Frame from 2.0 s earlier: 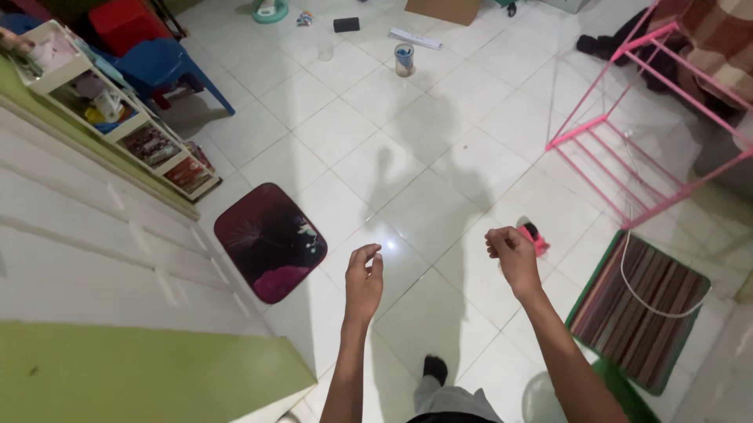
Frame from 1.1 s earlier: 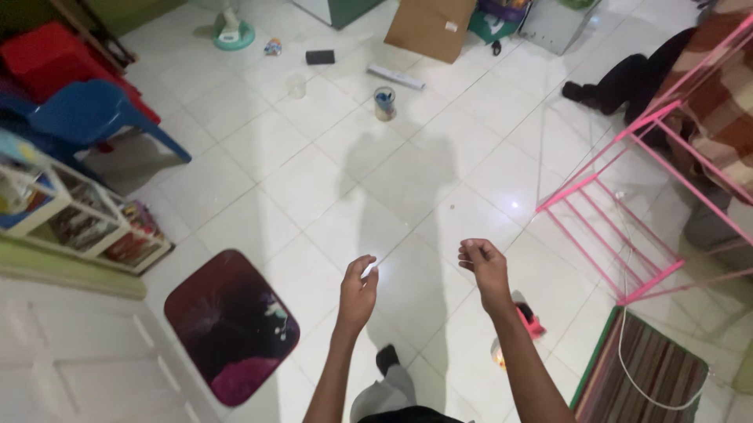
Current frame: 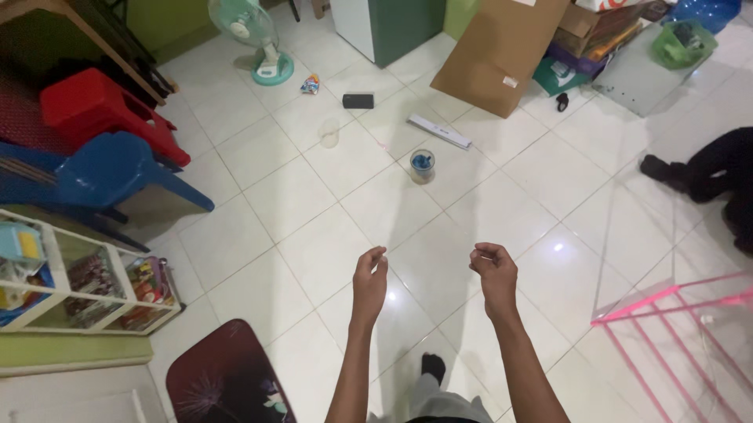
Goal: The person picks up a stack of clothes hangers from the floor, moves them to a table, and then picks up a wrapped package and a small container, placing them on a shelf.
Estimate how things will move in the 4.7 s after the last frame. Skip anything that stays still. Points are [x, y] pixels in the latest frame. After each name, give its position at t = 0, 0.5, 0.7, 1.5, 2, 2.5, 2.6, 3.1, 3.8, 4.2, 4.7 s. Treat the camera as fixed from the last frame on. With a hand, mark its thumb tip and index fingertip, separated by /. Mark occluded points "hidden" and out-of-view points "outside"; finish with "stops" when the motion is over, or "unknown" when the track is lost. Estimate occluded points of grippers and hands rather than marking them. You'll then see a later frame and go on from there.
left hand: [382, 258]/[383, 249] [386, 201]/[386, 196] [380, 172]/[380, 169] [393, 109]/[393, 109] [415, 68]/[413, 69] [420, 65]/[419, 67] [420, 62]/[420, 65] [407, 46]/[410, 52] [422, 49]/[420, 57] [435, 60]/[432, 68] [440, 102]/[426, 107]
right hand: [475, 251]/[475, 246] [482, 187]/[485, 179] [477, 155]/[479, 151] [462, 84]/[463, 83] [490, 45]/[488, 41] [487, 25]/[486, 27] [486, 24]/[486, 27] outside/[475, 3] [472, 0]/[471, 3] [466, 24]/[466, 27] [452, 64]/[451, 63]

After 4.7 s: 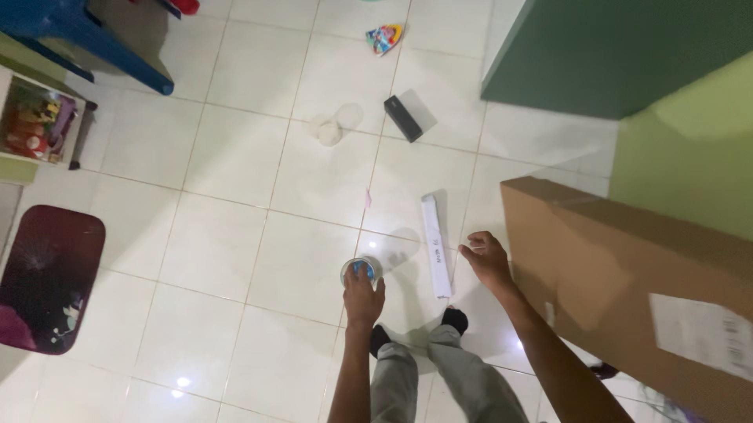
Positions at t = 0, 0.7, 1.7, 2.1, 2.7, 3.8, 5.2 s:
long white wrapped package: [435, 246] [436, 241] [431, 239] [425, 232] [402, 245] [235, 321] outside
small clear jar with blue contents: [361, 273] [358, 271] [349, 207] stops
left hand: [381, 280]/[363, 265] [377, 276]/[347, 261] [368, 215]/[345, 200] [370, 223]/[351, 204] [374, 252]/[373, 238] [166, 372]/[189, 351] outside
right hand: [460, 248]/[470, 239] [428, 246]/[442, 235] [425, 241]/[425, 225] [420, 235]/[417, 216] [401, 253]/[389, 231] [309, 273]/[314, 264] [4, 377]/[16, 368]

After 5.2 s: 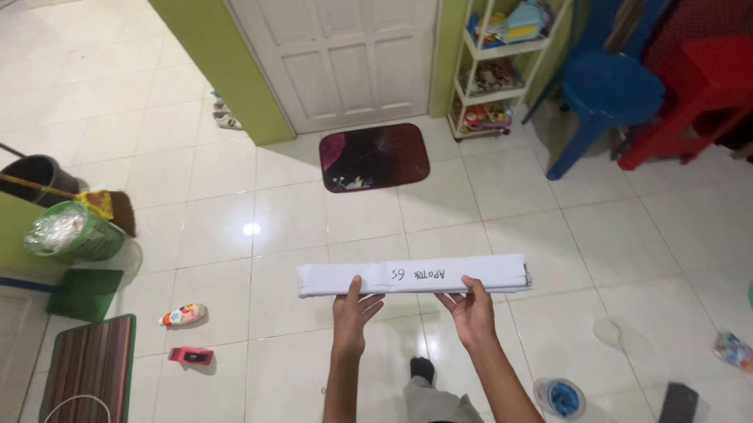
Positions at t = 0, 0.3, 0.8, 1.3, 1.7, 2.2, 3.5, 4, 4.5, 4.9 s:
long white wrapped package: [412, 276] [381, 243] [310, 207] [215, 187] [191, 176] [152, 146] [87, 92] [74, 76] [62, 44] [51, 37]
left hand: [356, 279]/[363, 279] [325, 252]/[334, 257] [261, 222]/[261, 223] [165, 207]/[164, 214] [147, 194]/[139, 203] [111, 167]/[108, 176] [47, 107]/[50, 113] [37, 89]/[41, 95] [27, 56]/[33, 62] [16, 49]/[24, 56]
right hand: [464, 279]/[463, 277] [433, 238]/[428, 239] [360, 192]/[357, 191] [264, 162]/[263, 170] [237, 150]/[236, 155] [198, 112]/[199, 124] [127, 69]/[129, 77] [109, 54]/[110, 61] [94, 23]/[96, 32] [81, 17]/[85, 26]

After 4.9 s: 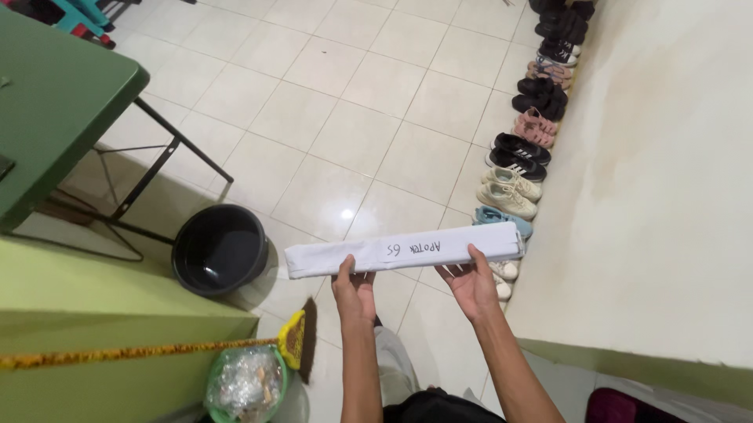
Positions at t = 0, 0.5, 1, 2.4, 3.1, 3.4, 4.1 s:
long white wrapped package: [404, 250] [343, 178] [328, 131] outside outside outside outside
left hand: [349, 258]/[346, 251] [291, 185]/[290, 182] [278, 138]/[275, 138] outside outside outside outside
right hand: [472, 248]/[459, 246] [404, 171]/[399, 174] [382, 121]/[378, 126] outside outside outside outside

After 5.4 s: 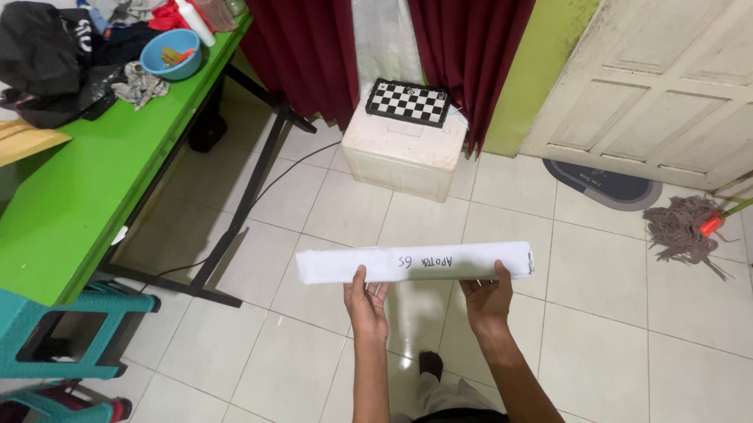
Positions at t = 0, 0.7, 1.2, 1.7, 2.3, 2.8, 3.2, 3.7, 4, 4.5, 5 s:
long white wrapped package: [414, 262] [380, 181] [365, 151] [380, 113] [391, 85] [400, 104] [404, 131] stops
left hand: [362, 268]/[356, 259] [317, 162]/[334, 166] [289, 118]/[282, 117] [313, 82]/[306, 83] [333, 54]/[329, 43] [356, 76]/[349, 60] [365, 112]/[358, 97] [371, 125]/[363, 107] [369, 125]/[358, 109] [361, 120]/[360, 110] [361, 121]/[360, 113]
right hand: [500, 264]/[488, 257] [446, 191]/[446, 189] [423, 157]/[422, 159] [444, 113]/[447, 118] [452, 87]/[462, 91] [457, 115]/[460, 117] [453, 143]/[462, 144] [445, 140]/[454, 136] [431, 142]/[447, 135] [430, 142]/[436, 141] [432, 142]/[436, 141]

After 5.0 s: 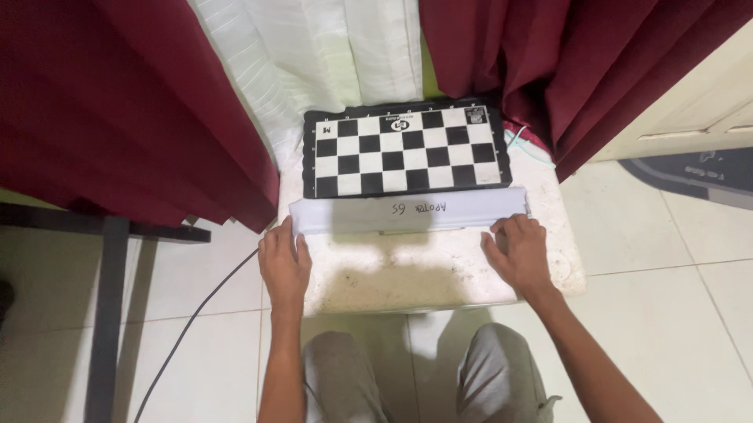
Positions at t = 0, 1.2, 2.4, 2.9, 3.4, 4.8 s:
long white wrapped package: [408, 211] [428, 219] [428, 219] [428, 219] hidden hidden
left hand: [299, 238]/[289, 219] [317, 252]/[315, 238] outside unknown
right hand: [488, 238]/[496, 232] [500, 268]/[500, 258] unknown

